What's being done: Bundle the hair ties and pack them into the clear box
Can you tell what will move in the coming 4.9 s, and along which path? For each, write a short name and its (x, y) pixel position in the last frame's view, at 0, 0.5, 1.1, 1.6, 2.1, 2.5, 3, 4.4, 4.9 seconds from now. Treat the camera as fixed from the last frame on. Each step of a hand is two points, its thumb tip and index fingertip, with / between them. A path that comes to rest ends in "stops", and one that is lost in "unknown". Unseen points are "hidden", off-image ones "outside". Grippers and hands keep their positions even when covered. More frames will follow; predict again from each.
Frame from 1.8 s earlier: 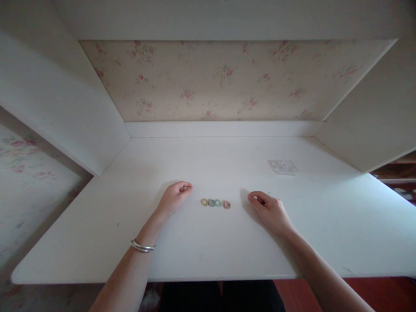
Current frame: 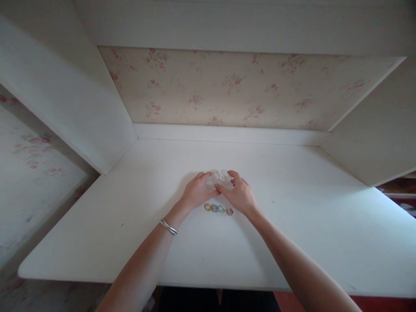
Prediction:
clear plastic compartment box: (220, 181) (220, 183) (213, 182) (214, 184) (215, 186) (214, 189) (217, 190) stops
clear plastic lid: (220, 178) (222, 179) (252, 176) (251, 183) stops
left hand: (219, 191)/(213, 175) (220, 193)/(216, 176) (213, 190)/(209, 174) (214, 193)/(211, 177) (212, 197)/(211, 180) (212, 198)/(212, 181) (211, 197)/(212, 185) (210, 205)/(208, 207) (210, 205)/(208, 208)
right hand: (218, 185)/(227, 173) (225, 183)/(232, 176) (268, 178)/(262, 183) (262, 186)/(257, 191) (262, 186)/(260, 182) (241, 192)/(235, 190) (236, 193)/(231, 192) (232, 194)/(228, 190) (232, 194)/(228, 191)

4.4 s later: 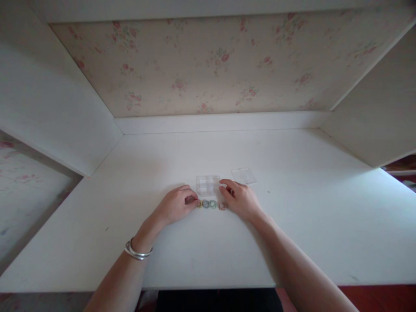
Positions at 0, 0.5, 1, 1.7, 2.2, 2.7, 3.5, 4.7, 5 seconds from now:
left hand: (199, 201)/(197, 203) (199, 202)/(197, 204) (201, 204)/(197, 207) (202, 189)/(201, 196) (204, 177)/(204, 181) (193, 195)/(194, 199) (191, 199)/(193, 204) (200, 209)/(202, 211) (199, 204)/(199, 209)
right hand: (223, 188)/(219, 183) (222, 188)/(219, 184) (222, 188)/(219, 184) (223, 188)/(219, 184) (225, 186)/(221, 182) (221, 189)/(218, 189) (202, 205)/(202, 210) (221, 172)/(218, 174) (222, 176)/(219, 179)

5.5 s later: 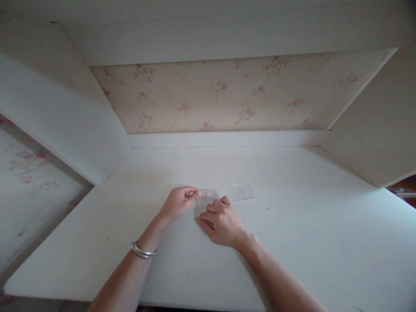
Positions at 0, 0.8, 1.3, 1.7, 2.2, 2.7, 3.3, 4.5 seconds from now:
yellow hair ties: (198, 218) (206, 196) stops
left hand: (199, 192)/(199, 195) (193, 195)/(193, 197) (197, 223)/(200, 226) (194, 218)/(197, 222) (204, 192)/(204, 195) (197, 197)/(196, 199) (198, 205)/(198, 207) (202, 213)/(204, 215)
right hand: (203, 220)/(205, 224) (210, 198)/(206, 200) (210, 190)/(207, 190) (223, 190)/(220, 191) (213, 209)/(211, 211) (209, 219)/(210, 223) (208, 219)/(209, 223) (217, 194)/(213, 194)

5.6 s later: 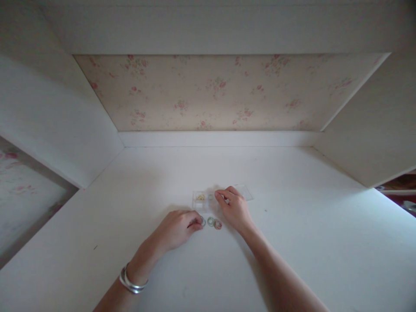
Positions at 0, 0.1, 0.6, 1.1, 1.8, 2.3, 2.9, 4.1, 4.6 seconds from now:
blue hair ties: (202, 222) (202, 221) (202, 221) (202, 221) (202, 221) (201, 220) (201, 220) (213, 197) (212, 197)
left hand: (201, 226)/(201, 226) (202, 225)/(201, 225) (201, 199)/(201, 202) (214, 191)/(214, 195) (194, 207)/(193, 212) (200, 221)/(203, 224) (201, 226)/(204, 224) (210, 195)/(209, 197) (205, 194)/(205, 195)
right hand: (218, 193)/(214, 194) (218, 193)/(215, 195) (214, 205)/(210, 208) (201, 233)/(205, 233) (209, 218)/(206, 221) (206, 226)/(205, 231) (218, 196)/(213, 197) (227, 188)/(221, 189) (220, 196)/(216, 199)

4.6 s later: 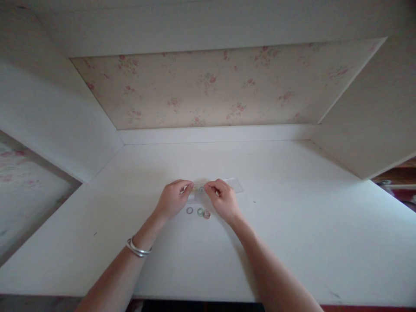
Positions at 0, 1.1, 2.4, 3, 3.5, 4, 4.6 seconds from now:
left hand: (193, 185)/(194, 187) (188, 216)/(191, 214) (196, 201)/(201, 203) (198, 215)/(205, 216) (194, 214)/(193, 221) (193, 210)/(195, 215) (193, 209)/(194, 212)
right hand: (207, 188)/(203, 190) (206, 186)/(203, 187) (213, 181)/(209, 183) (208, 186)/(206, 188) (207, 190)/(205, 191) (208, 194)/(205, 195) (208, 194)/(205, 195)

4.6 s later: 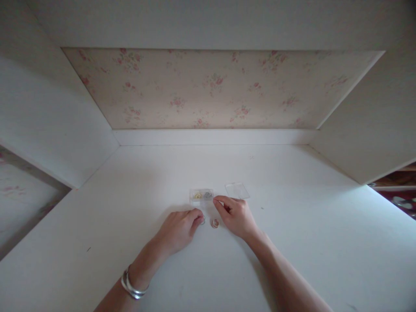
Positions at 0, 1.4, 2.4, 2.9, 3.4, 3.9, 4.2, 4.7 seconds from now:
left hand: (201, 218)/(201, 221) (202, 215)/(200, 217) (202, 217)/(200, 220) (201, 221)/(201, 223) (199, 222)/(201, 227) (204, 222)/(201, 227) (199, 219)/(198, 231) (200, 224)/(197, 235)
right hand: (217, 202)/(212, 203) (209, 216)/(210, 225) (209, 217)/(208, 223) (211, 220)/(211, 227) (211, 219)/(210, 225) (210, 219)/(212, 228) (211, 218)/(212, 226) (209, 205)/(206, 208)

